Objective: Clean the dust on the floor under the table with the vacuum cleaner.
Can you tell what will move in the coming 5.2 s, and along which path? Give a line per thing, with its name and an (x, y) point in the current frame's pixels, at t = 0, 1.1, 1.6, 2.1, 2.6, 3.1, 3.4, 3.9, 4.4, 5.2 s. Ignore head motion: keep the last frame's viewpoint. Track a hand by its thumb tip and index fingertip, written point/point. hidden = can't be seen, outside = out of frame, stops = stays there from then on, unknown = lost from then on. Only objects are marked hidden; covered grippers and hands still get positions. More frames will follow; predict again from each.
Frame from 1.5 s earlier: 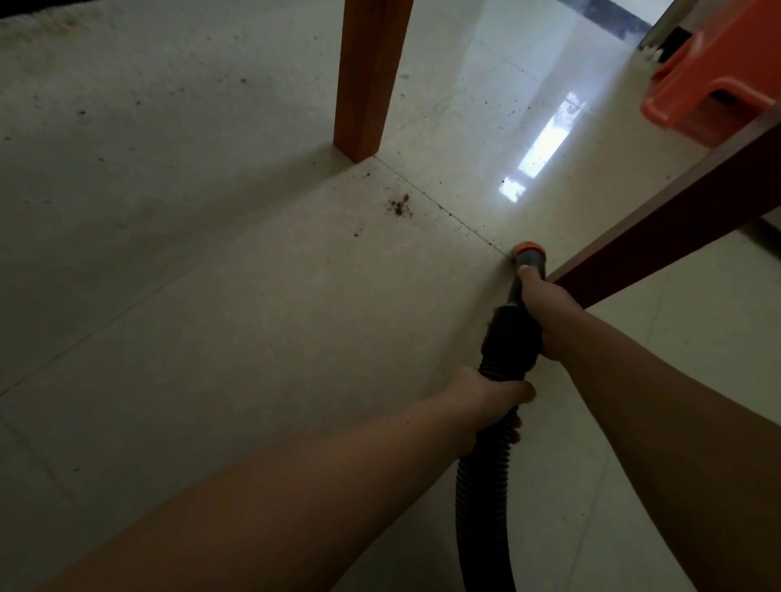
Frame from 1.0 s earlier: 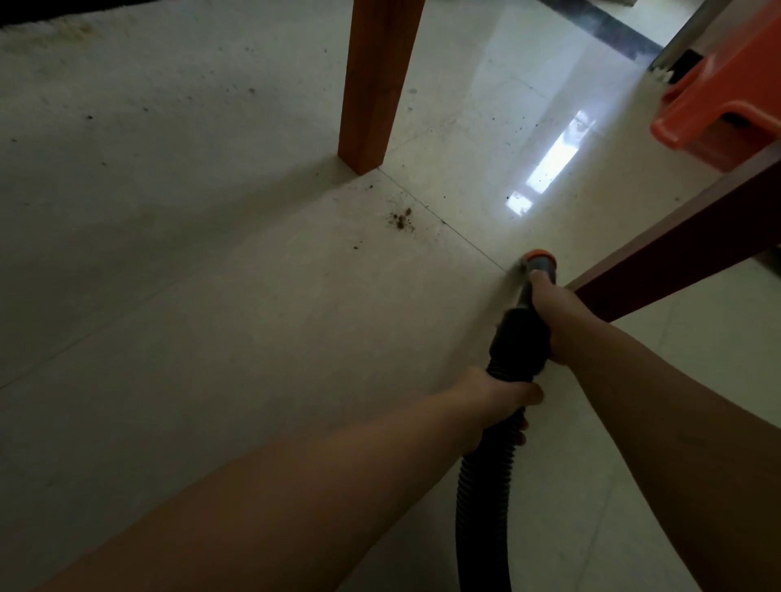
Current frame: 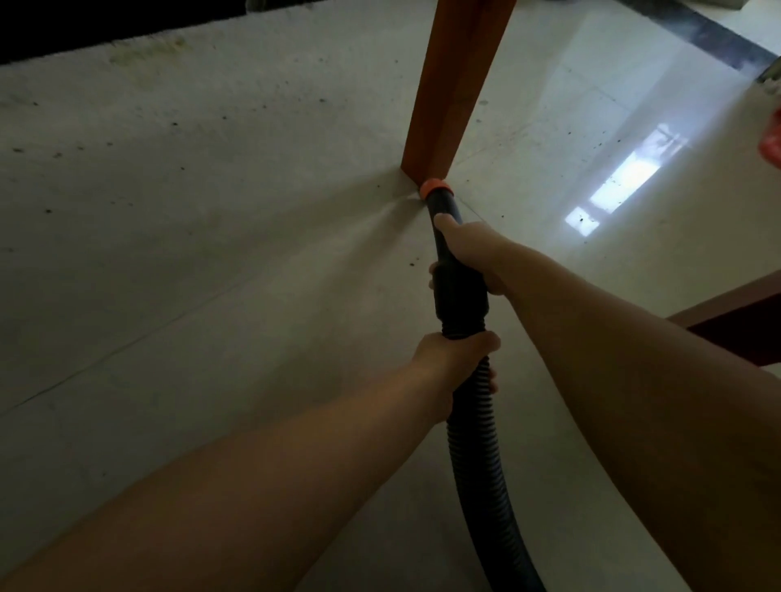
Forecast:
black ribbed vacuum hose with orange-tipped nozzle: (464, 325) (480, 389) (532, 388) (509, 445) (445, 335) (293, 355) (197, 397) (223, 319) (65, 401) outside
left hand: (501, 346)/(491, 356) (526, 422)/(513, 429) (580, 425)/(566, 434) (565, 490)/(553, 491) (492, 361)/(475, 369) (336, 366)/(331, 375) (246, 416)/(247, 421) (236, 350)/(223, 363) (111, 408)/(102, 421) outside
right hand: (431, 221)/(445, 249) (442, 260)/(452, 300) (501, 265)/(510, 296) (443, 304)/(454, 336) (401, 209)/(414, 234) (182, 233)/(217, 265) (35, 284)/(100, 311) (158, 192)/(208, 216) outside outside

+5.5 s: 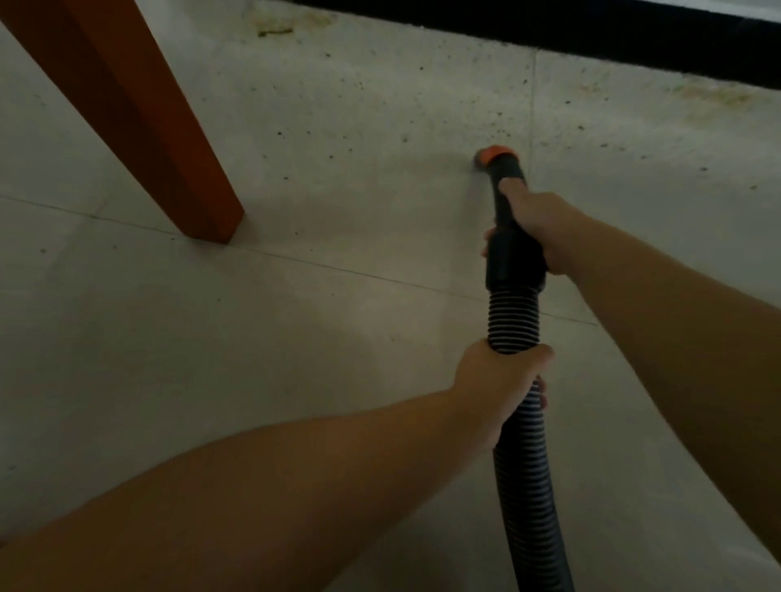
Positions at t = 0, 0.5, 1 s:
black ribbed vacuum hose with orange-tipped nozzle: (514, 321) (363, 297) (329, 265)
left hand: (550, 359)/(542, 365) (407, 319)/(397, 324) (372, 287)/(361, 290)
right hand: (494, 184)/(495, 215) (287, 173)/(300, 214) (253, 144)/(276, 183)

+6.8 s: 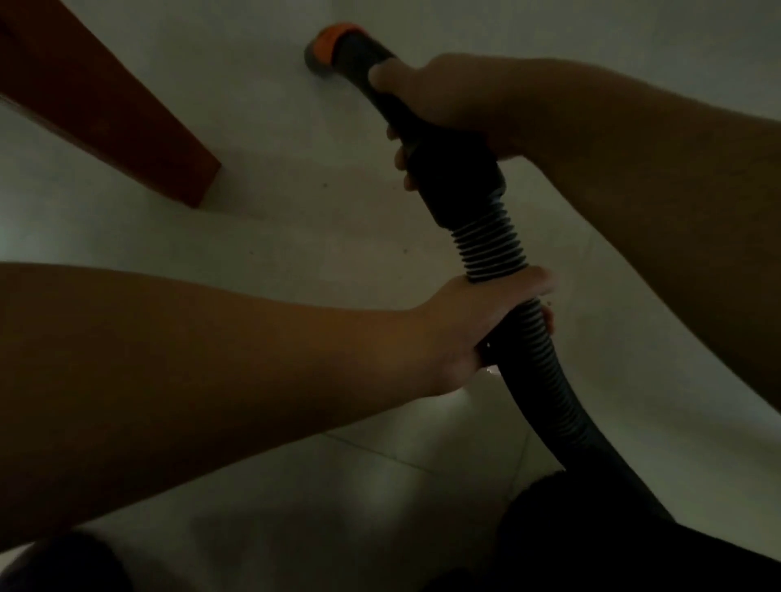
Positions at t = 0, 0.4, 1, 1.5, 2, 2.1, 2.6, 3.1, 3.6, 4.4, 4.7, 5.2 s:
black ribbed vacuum hose with orange-tipped nozzle: (489, 244) (411, 356) (290, 529) (260, 588) (237, 578) (206, 574) outside outside (432, 579) outside outside outside

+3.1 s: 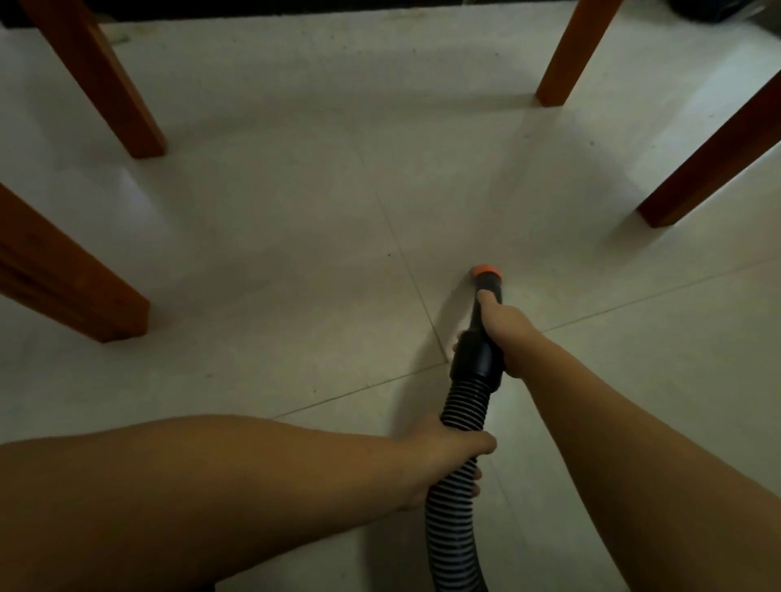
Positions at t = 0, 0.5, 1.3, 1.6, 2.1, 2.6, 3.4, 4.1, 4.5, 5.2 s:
black ribbed vacuum hose with orange-tipped nozzle: (466, 405) (410, 383) (520, 429) (561, 376) (630, 349) (669, 322) (681, 369) (652, 378) outside hidden
left hand: (495, 445)/(480, 439) (442, 413)/(433, 413) (554, 481)/(535, 480) (601, 405)/(582, 396) (673, 378)/(656, 375) (706, 348)/(677, 345) (708, 398)/(677, 391) (698, 416)/(680, 400) unknown
right hand: (471, 294)/(473, 324) (404, 270)/(407, 297) (534, 316)/(529, 344) (574, 275)/(565, 302) (634, 258)/(621, 282) (697, 242)/(681, 266) (748, 307)/(724, 332) (714, 307)/(668, 339) outside unknown

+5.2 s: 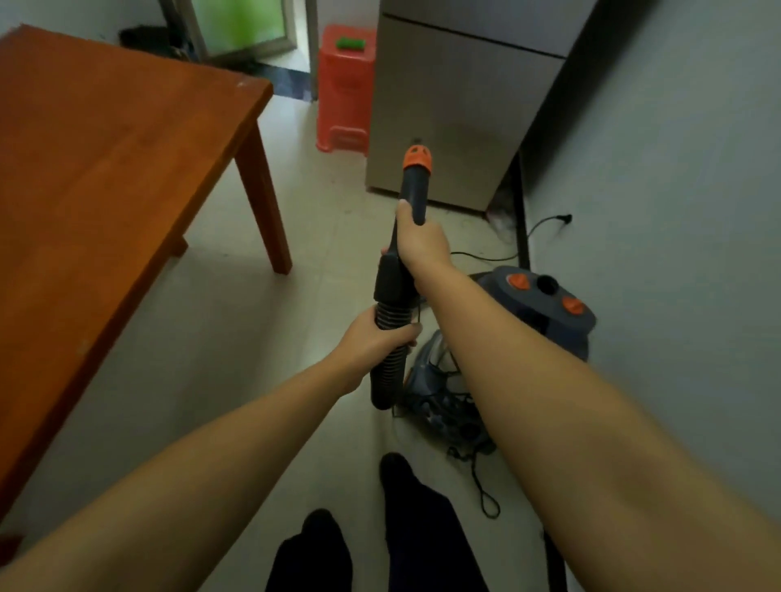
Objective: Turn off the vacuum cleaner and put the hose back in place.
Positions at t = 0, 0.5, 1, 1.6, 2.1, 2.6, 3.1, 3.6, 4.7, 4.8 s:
black ribbed vacuum hose with orange-tipped nozzle: (392, 315) (552, 354) (562, 354) (544, 358) (557, 347) (616, 326) (580, 385) (544, 411) (497, 402) (495, 403)
left hand: (421, 330)/(413, 322) (573, 370)/(568, 356) (583, 358)/(572, 354) (562, 357)/(552, 354) (573, 347)/(569, 346) (610, 353)/(599, 340) (507, 381)/(512, 358) (520, 408)/(536, 381) (484, 398)/(473, 384) (481, 399)/(470, 385)
right hand: (401, 203)/(400, 230) (564, 254)/(548, 272) (614, 295)/(609, 302) (571, 304)/(572, 312) (569, 307)/(560, 304) (628, 275)/(621, 257) (703, 342)/(690, 348) (577, 411)/(568, 417) (508, 399)/(501, 410) (505, 399)/(499, 412)

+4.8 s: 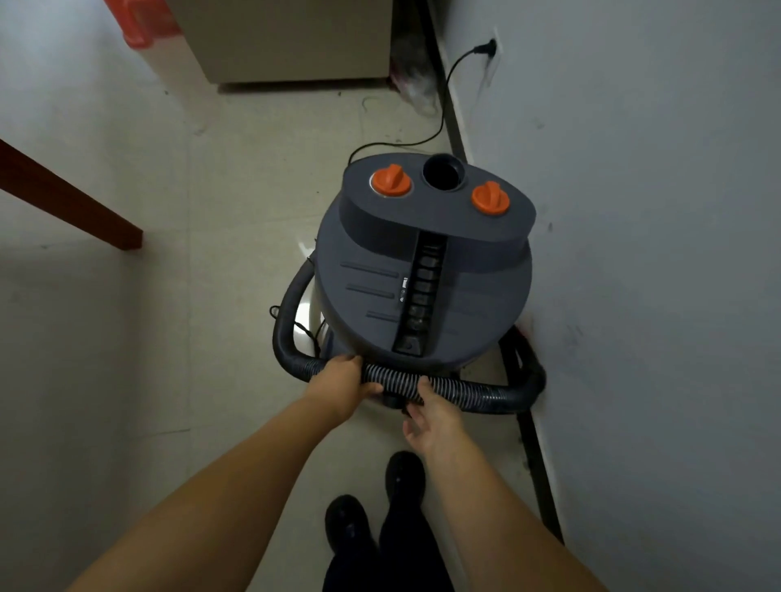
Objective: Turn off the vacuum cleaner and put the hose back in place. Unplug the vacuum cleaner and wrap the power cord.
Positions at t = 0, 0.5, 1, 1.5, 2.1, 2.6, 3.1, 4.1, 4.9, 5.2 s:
black ribbed vacuum hose with orange-tipped nozzle: (403, 383) (408, 388) (356, 226) stops
black power cord with plug: (417, 143) (417, 143) (417, 143) (417, 143) (417, 143) (417, 143) (417, 143) (427, 138) (431, 33) outside
left hand: (379, 385)/(366, 362) (377, 383)/(360, 348) (183, 57)/(167, 11) outside outside outside outside (482, 46)/(506, 26) outside outside
right hand: (411, 379)/(413, 392) (444, 374)/(450, 383) (314, 98)/(325, 60) outside outside outside outside (498, 56)/(481, 51) outside outside

